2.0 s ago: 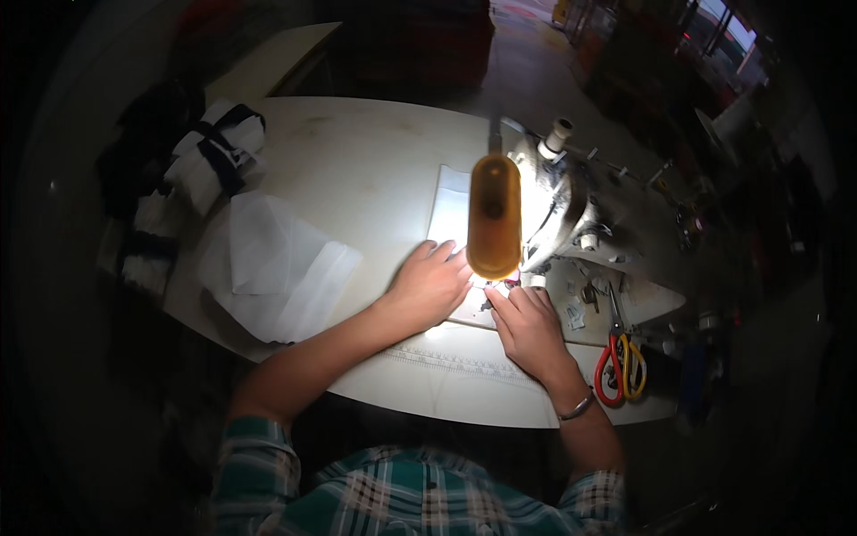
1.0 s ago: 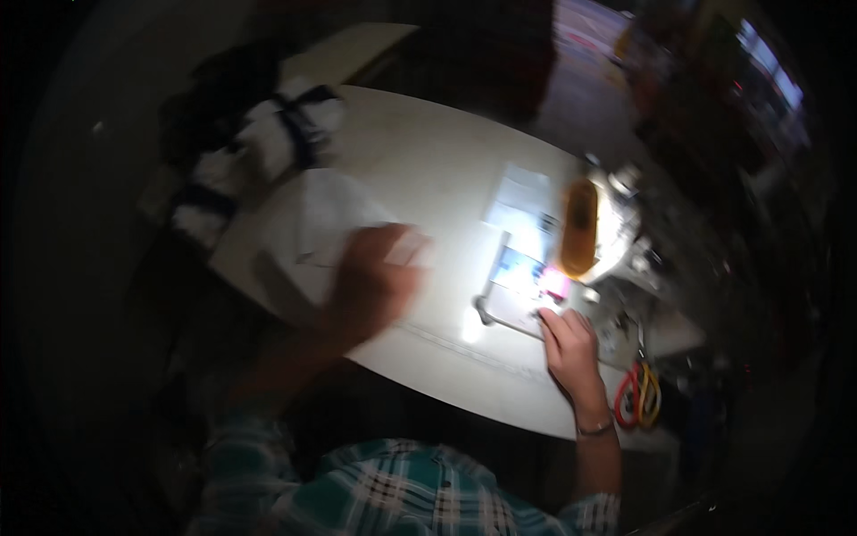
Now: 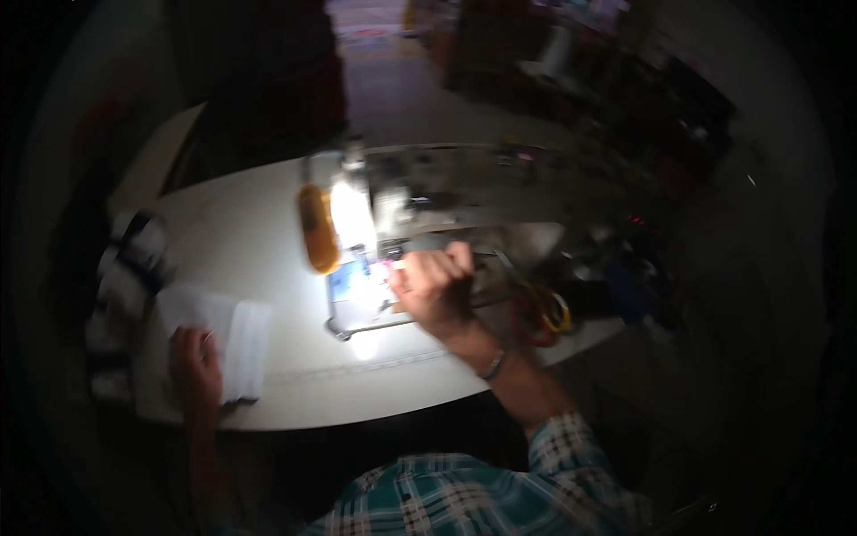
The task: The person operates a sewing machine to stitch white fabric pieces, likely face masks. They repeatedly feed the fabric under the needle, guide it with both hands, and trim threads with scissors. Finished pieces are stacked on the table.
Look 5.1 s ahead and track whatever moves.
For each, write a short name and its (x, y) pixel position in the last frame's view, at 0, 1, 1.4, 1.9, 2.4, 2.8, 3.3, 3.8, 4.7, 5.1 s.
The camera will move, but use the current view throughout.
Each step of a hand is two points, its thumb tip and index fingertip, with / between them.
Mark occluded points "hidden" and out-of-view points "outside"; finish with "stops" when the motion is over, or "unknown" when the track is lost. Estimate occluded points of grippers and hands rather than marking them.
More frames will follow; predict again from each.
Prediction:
white fabric piece: (306, 223) (306, 223) (306, 223) (306, 223) (350, 222) (299, 259) (325, 305) (337, 300) stops
white fabric piece: (190, 322) (185, 323) (276, 337) (321, 366) (313, 362) stops
left hand: (208, 339)/(205, 335) (182, 333)/(179, 331) (315, 355)/(310, 361) (359, 297)/(349, 292) (323, 197)/(321, 189) (305, 250)/(296, 248) (334, 323)/(335, 316) (350, 329)/(344, 322) (347, 328)/(344, 311) (343, 316)/(344, 304)
right hand: (391, 269)/(412, 274) (546, 245)/(567, 239) (588, 226)/(606, 215) (609, 219)/(625, 211) (568, 290)/(581, 268) (372, 340)/(357, 319) (344, 310)/(341, 301) (359, 318)/(347, 300) (358, 321)/(368, 315) (365, 304)/(360, 300)

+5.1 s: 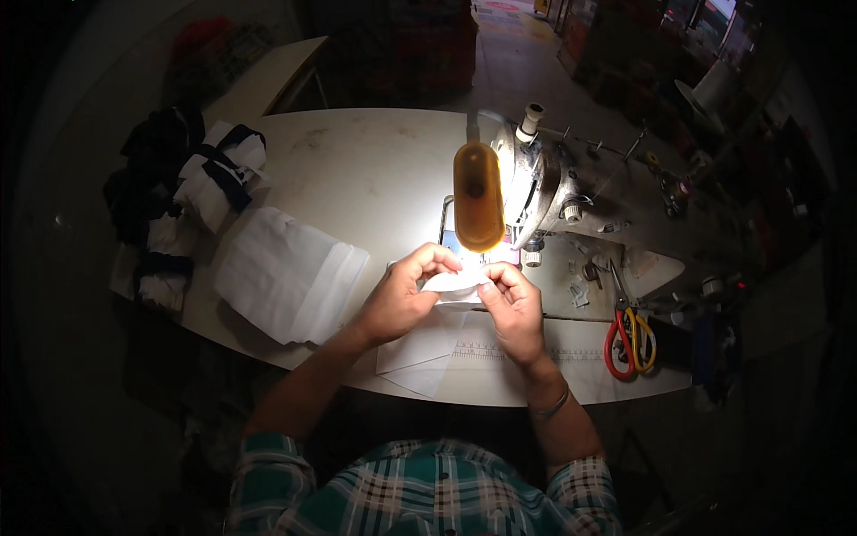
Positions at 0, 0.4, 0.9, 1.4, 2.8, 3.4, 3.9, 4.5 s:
white fabric piece: (457, 280) (455, 290) (458, 288) (432, 255) hidden hidden hidden (456, 179)
white fabric piece: (422, 342) (422, 342) (422, 342) (422, 342) (449, 333) (450, 336) (451, 336) (441, 334)
left hand: (448, 290)/(454, 278) (442, 250)/(461, 265) (436, 250)/(446, 277) (411, 223)/(417, 221) (446, 306)/(447, 298) (465, 286)/(457, 286) (466, 290)/(456, 286) (482, 191)/(486, 172)
right hand: (476, 284)/(472, 279) (475, 281)/(463, 283) (478, 282)/(465, 286) (493, 281)/(488, 286) (498, 314)/(475, 298) stops

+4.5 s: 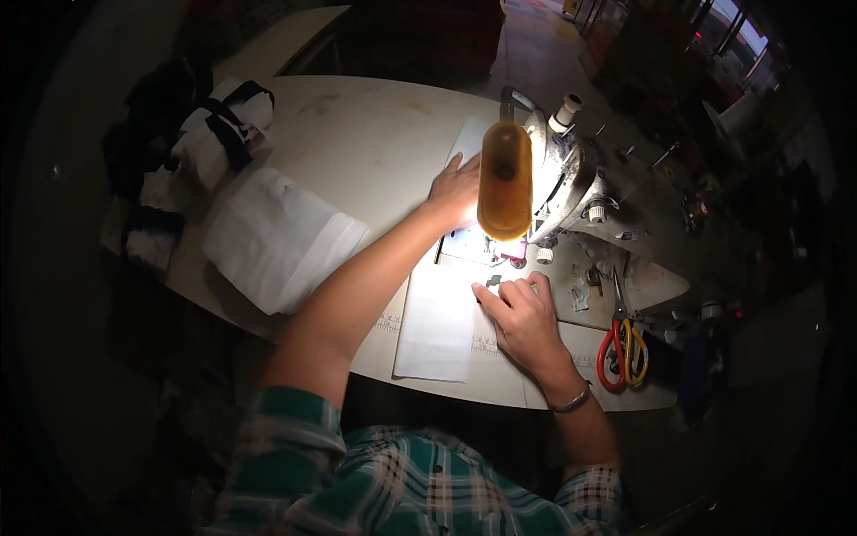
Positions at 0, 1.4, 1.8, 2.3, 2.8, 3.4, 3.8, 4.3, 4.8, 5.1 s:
white fabric piece: (437, 322) (461, 295) (460, 292) (461, 285) (451, 282) (459, 280) (458, 276) (458, 276) (457, 273) (457, 266)
left hand: (491, 177)/(498, 158) (467, 284)/(479, 255) (463, 284)/(474, 270) (462, 280)/(473, 265) (458, 228)/(466, 212) (452, 341)/(457, 323) (443, 328)/(449, 320) (450, 331)/(462, 320) (444, 336)/(463, 325) (445, 335)/(465, 318)
right hand: (489, 304)/(477, 288) (500, 282)/(487, 259) (500, 283)/(486, 262) (500, 282)/(486, 261) (499, 283)/(487, 263) (499, 330)/(484, 316) (492, 337)/(480, 324) (478, 346)/(468, 335) (492, 333)/(478, 316) (486, 331)/(474, 314)

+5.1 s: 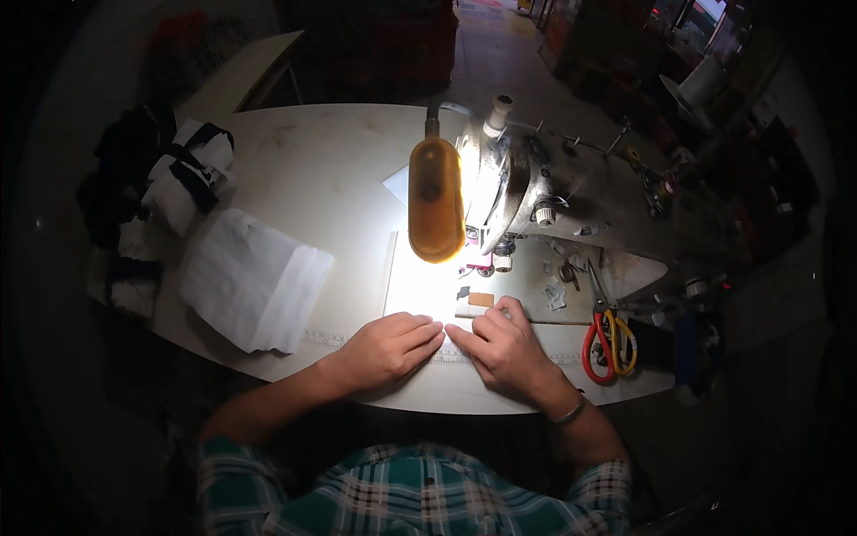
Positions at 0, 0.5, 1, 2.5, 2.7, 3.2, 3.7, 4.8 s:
white fabric piece: (422, 285) (422, 271) (421, 255) (430, 210) (430, 200) (437, 168) (408, 173) (408, 173)
left hand: (424, 352)/(442, 334) (429, 332)/(444, 312) (431, 313)/(445, 294) (437, 268)/(443, 253) (440, 255)/(444, 242) (459, 213)/(459, 193) (217, 255)/(214, 240) (243, 288)/(243, 244)
right hand: (465, 343)/(451, 328) (475, 327)/(454, 309) (477, 306)/(457, 293) (481, 297)/(464, 277) (480, 300)/(463, 280) stops

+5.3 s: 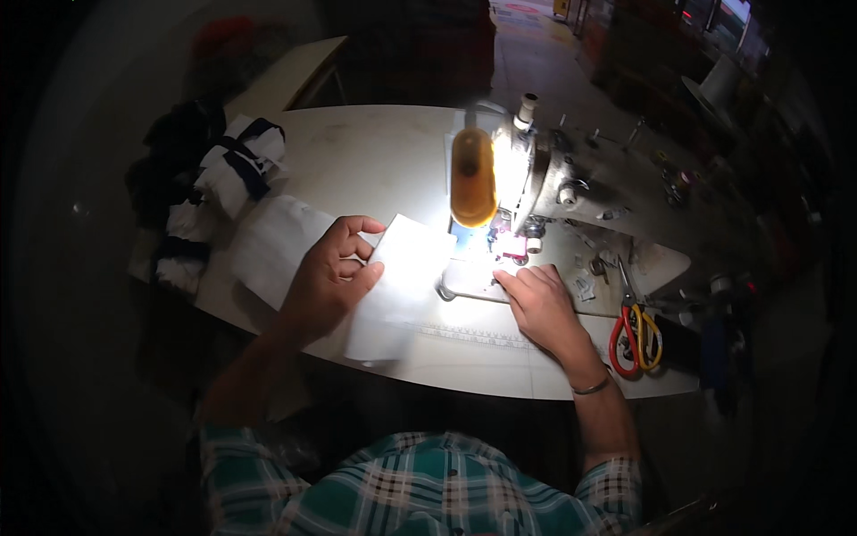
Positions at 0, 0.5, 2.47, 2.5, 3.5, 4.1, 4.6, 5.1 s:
white fabric piece: (399, 288) (447, 311) (466, 297) (467, 297) (471, 291) (463, 278) stops
left hand: (381, 268)/(383, 238) (455, 261)/(454, 238) (475, 283)/(486, 262) (474, 283)/(486, 262) (474, 276)/(482, 260) (462, 329)/(471, 315) (452, 325)/(466, 312) (468, 328)/(478, 318)
right hand: (514, 292)/(498, 277) (504, 299)/(488, 289) (514, 283)/(493, 265) (514, 284)/(493, 265) (512, 286)/(495, 266) (510, 309)/(495, 300) (506, 330)/(490, 320) (493, 344)/(483, 337)

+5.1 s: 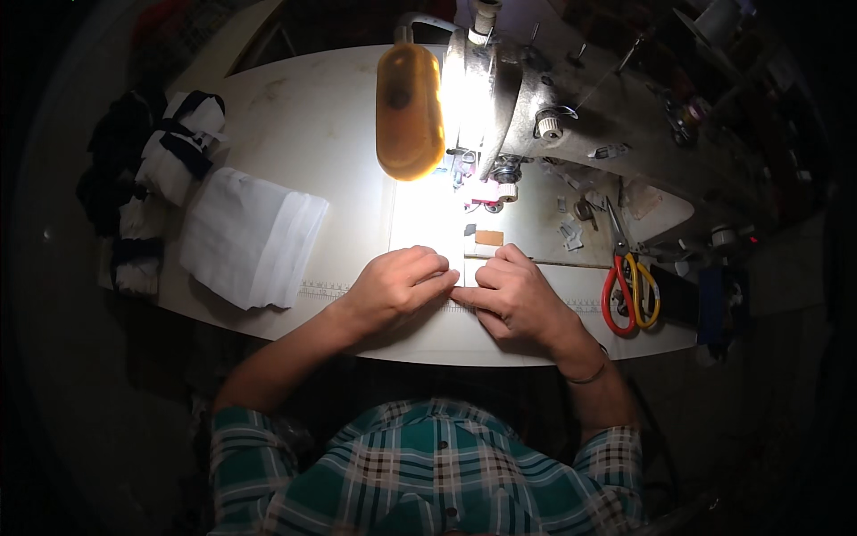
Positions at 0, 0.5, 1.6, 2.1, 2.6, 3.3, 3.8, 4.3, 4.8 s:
white fabric piece: (427, 230) (423, 229) (422, 205) (417, 189) (415, 163) (415, 140) (436, 114) (436, 101) (439, 97)
left hand: (440, 289)/(449, 277) (434, 297)/(446, 287) (440, 265)/(449, 249) (443, 248)/(447, 231) (445, 227)/(444, 209) (444, 195)/(448, 190) (450, 176)/(455, 166) (452, 136)/(461, 114) (466, 165)/(458, 131)
right hand: (470, 304)/(457, 297) (484, 280)/(462, 261) (483, 263)/(461, 249) (483, 248)/(463, 232) (482, 241)/(459, 217) (484, 239)/(463, 220) (491, 242)/(475, 226) (493, 240)/(473, 226) (499, 241)/(483, 228)

